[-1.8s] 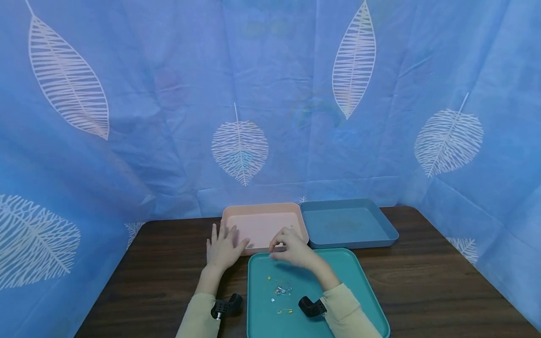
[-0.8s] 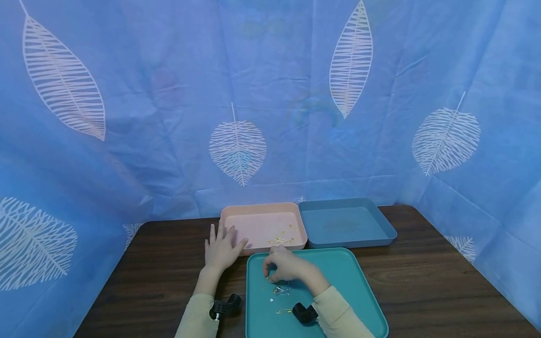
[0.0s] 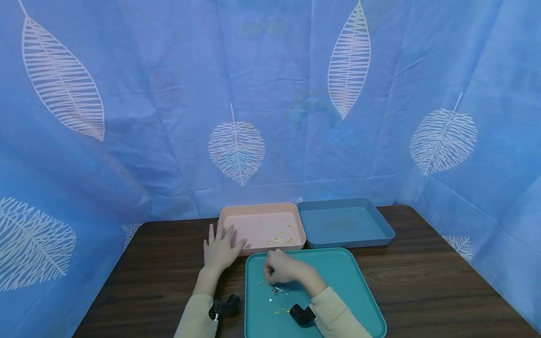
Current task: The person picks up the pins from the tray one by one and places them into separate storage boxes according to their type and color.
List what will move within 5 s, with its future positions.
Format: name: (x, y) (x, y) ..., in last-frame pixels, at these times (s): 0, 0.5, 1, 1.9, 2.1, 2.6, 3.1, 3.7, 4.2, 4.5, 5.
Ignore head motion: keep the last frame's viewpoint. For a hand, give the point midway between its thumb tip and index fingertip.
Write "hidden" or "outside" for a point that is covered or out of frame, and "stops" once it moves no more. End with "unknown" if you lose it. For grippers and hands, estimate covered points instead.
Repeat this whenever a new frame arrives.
gold safety pin: (264, 283) (266, 277) (270, 260) (273, 236) (270, 232) (267, 227) (264, 224) (264, 225) hidden hidden hidden
right hand: (276, 283) (279, 278) (281, 260) (283, 236) (281, 232) (278, 227) (274, 223) (274, 223) (275, 225) (276, 229) (282, 240)

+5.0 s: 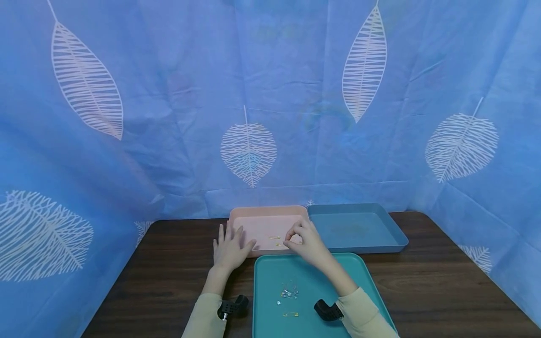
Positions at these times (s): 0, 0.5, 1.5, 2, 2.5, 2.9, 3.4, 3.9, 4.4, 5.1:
gold safety pin: (291, 315) (291, 315) (291, 315) (290, 314) (290, 315) (290, 316) (293, 309) (296, 287) (294, 269) (286, 248)
right hand: (291, 243) (300, 260) (295, 308) (301, 317) (303, 317) (304, 317) (305, 306) (307, 287) (306, 271) (298, 250)

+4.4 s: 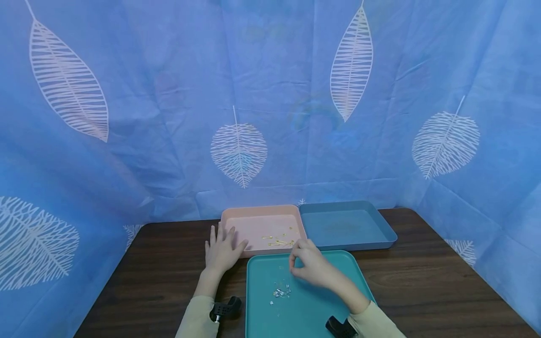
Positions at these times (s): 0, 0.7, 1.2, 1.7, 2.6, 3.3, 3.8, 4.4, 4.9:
gold safety pin: (286, 269) (277, 247) (268, 237) (263, 232) (258, 232) (258, 233) hidden hidden hidden
right hand: (298, 270) (290, 249) (280, 237) (275, 232) (270, 231) (269, 232) (271, 233) (278, 239) (283, 251)

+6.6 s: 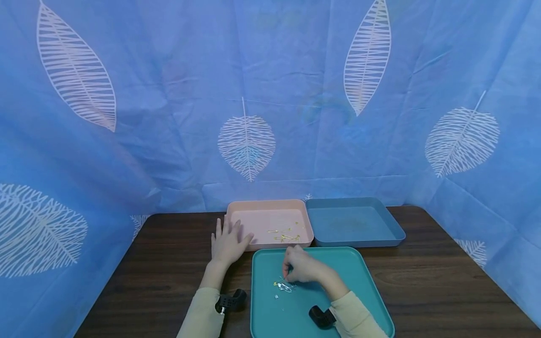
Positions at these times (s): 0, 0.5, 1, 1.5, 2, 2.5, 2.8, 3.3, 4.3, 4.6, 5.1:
gold safety pin: (280, 282) (279, 278) (281, 267) (285, 249) (285, 238) (279, 228) (278, 224) (273, 221) hidden hidden hidden
right hand: (294, 280) (293, 278) (295, 265) (299, 252) (298, 239) (293, 228) (290, 226) (286, 224) (280, 223) (281, 223) (293, 224)

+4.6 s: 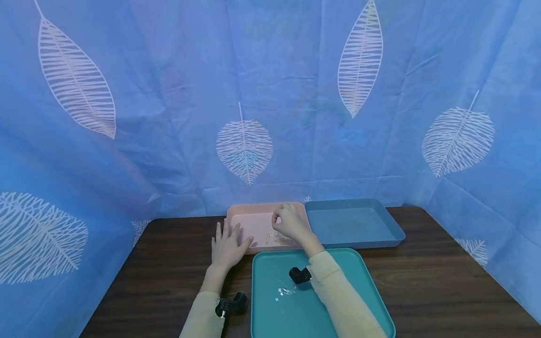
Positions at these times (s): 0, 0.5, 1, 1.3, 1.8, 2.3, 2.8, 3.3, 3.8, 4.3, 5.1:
left hand: (252, 230) (252, 230) (250, 229) (250, 231) (254, 235) (272, 247) (286, 262) (284, 290) (284, 301) (281, 302) (286, 298)
right hand: (280, 225) (292, 226) (316, 230) (332, 237) (359, 245) (375, 237) (385, 223) (383, 226) (385, 229) stops

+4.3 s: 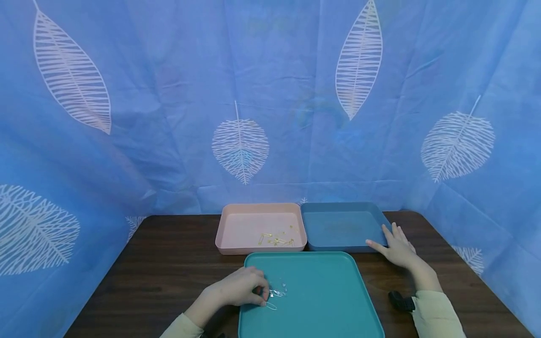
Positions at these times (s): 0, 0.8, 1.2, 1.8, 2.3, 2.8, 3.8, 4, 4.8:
silver safety pin: (270, 305) (278, 301) (283, 289) (295, 262) (311, 239) (319, 222) (329, 219) (329, 220) (319, 233)
left hand: (271, 304) (277, 300) (284, 289) (297, 263) (312, 239) (321, 223) (331, 222) (331, 223) (325, 222)

